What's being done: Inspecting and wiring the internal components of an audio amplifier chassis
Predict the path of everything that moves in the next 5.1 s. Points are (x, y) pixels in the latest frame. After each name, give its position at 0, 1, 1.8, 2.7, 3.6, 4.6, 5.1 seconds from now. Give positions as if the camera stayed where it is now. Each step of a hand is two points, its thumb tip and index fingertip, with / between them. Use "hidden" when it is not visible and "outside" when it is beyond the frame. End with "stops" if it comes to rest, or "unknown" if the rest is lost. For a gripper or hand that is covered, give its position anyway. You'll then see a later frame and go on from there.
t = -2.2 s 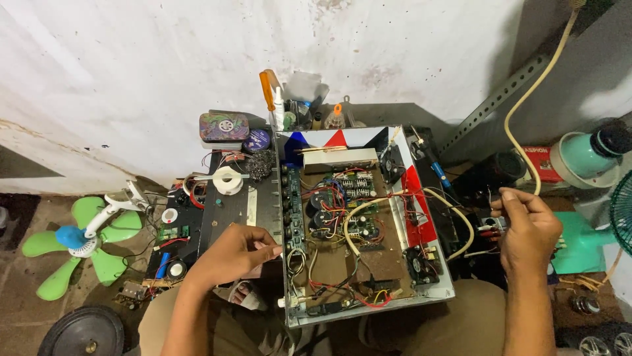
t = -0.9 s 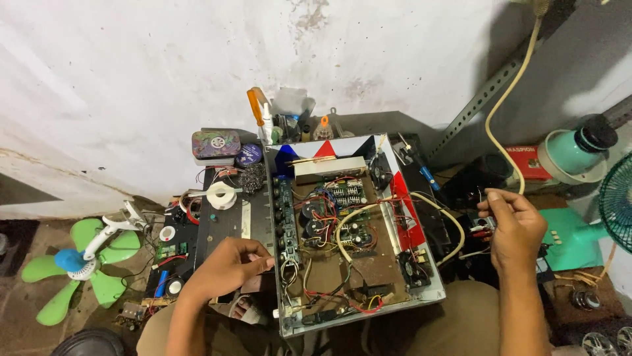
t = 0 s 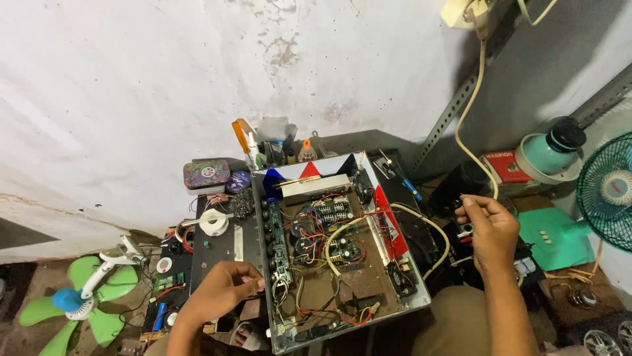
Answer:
thin piece of wire: (459, 203) (442, 227) (442, 217) (421, 227) (440, 225) hidden hidden
left hand: (265, 281)/(263, 293) (258, 253)/(257, 266) (259, 295)/(244, 316) (253, 327)/(255, 337) (266, 330)/(264, 329) (224, 223)/(237, 235) (207, 235)/(212, 238)
right hand: (466, 201)/(462, 198) (436, 240)/(433, 259) (447, 234)/(443, 250) (430, 239)/(435, 266) (423, 249)/(425, 268) (424, 253)/(421, 269) (441, 222)/(439, 235)

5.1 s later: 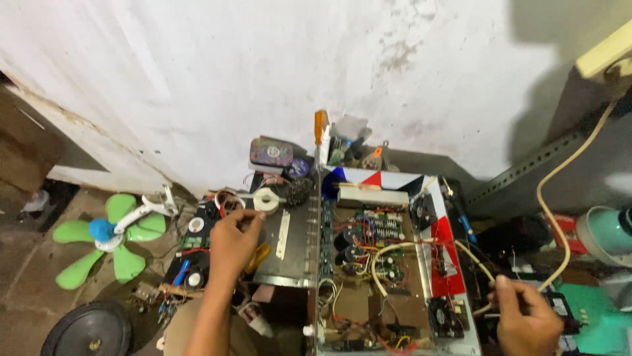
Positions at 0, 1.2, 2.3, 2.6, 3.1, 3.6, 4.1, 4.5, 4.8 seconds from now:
red-tipped tester screwdriver: hidden hidden hidden hidden hidden (349, 142) (407, 141) (540, 195) (540, 221)
left hand: (261, 215)/(263, 219) (266, 210)/(259, 213) (301, 206)/(301, 209) (303, 204)/(304, 208) (303, 203)/(305, 209) (299, 202)/(302, 206) (298, 202)/(299, 205) (301, 192)/(305, 193) (293, 169)/(297, 172)
right hand: (502, 275)/(495, 287) (461, 250)/(460, 252) (421, 163)/(430, 175) (362, 152)/(364, 156) (339, 167)/(349, 162) (345, 156)/(358, 153) (437, 144)/(435, 145) (574, 204)/(564, 201) (575, 220)/(566, 219)

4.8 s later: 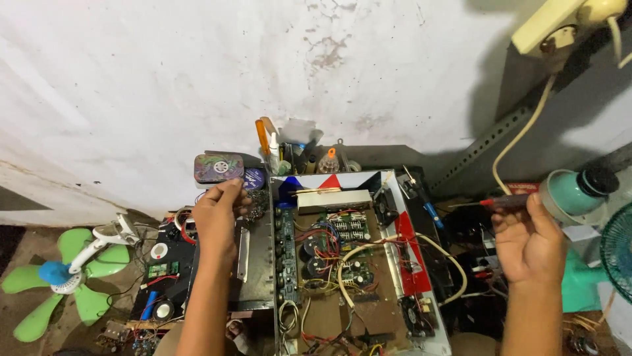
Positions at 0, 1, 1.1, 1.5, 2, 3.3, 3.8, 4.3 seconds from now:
red-tipped tester screwdriver: (499, 202) (476, 203) (477, 203) (479, 204) stops
left hand: (239, 185)/(243, 188) (243, 183)/(247, 185) (242, 184)/(246, 184) (243, 184)/(246, 184) (260, 203)/(264, 201) (265, 211)/(267, 214) (263, 211)/(266, 213) (260, 204)/(255, 197)
right hand: (530, 197)/(522, 197) (504, 200)/(500, 197) (507, 201)/(503, 199) (507, 203)/(504, 201) stops

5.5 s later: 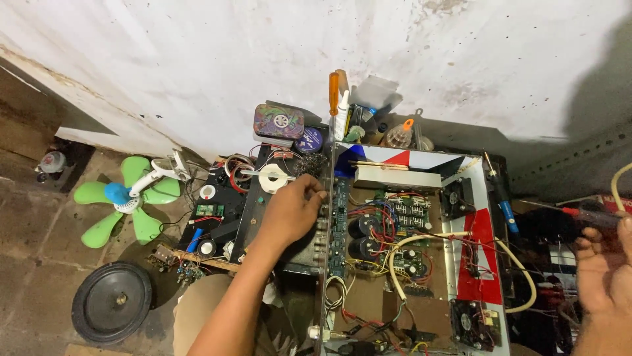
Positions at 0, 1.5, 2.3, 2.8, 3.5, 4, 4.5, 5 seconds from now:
red-tipped tester screwdriver: (577, 213) (579, 211) (580, 211) (580, 213) (582, 214) (586, 216) (587, 212) (620, 232)
left hand: (322, 194)/(319, 197) (321, 198)/(311, 215) (320, 210)/(305, 228) (320, 204)/(310, 220) (324, 215)/(310, 237) (321, 231)/(307, 252) stops
right hand: (617, 224)/(619, 213) (620, 223)/(617, 218) (623, 221)/(622, 219) (625, 223)/(622, 219) outside/(625, 221) outside/(630, 223) outside outside

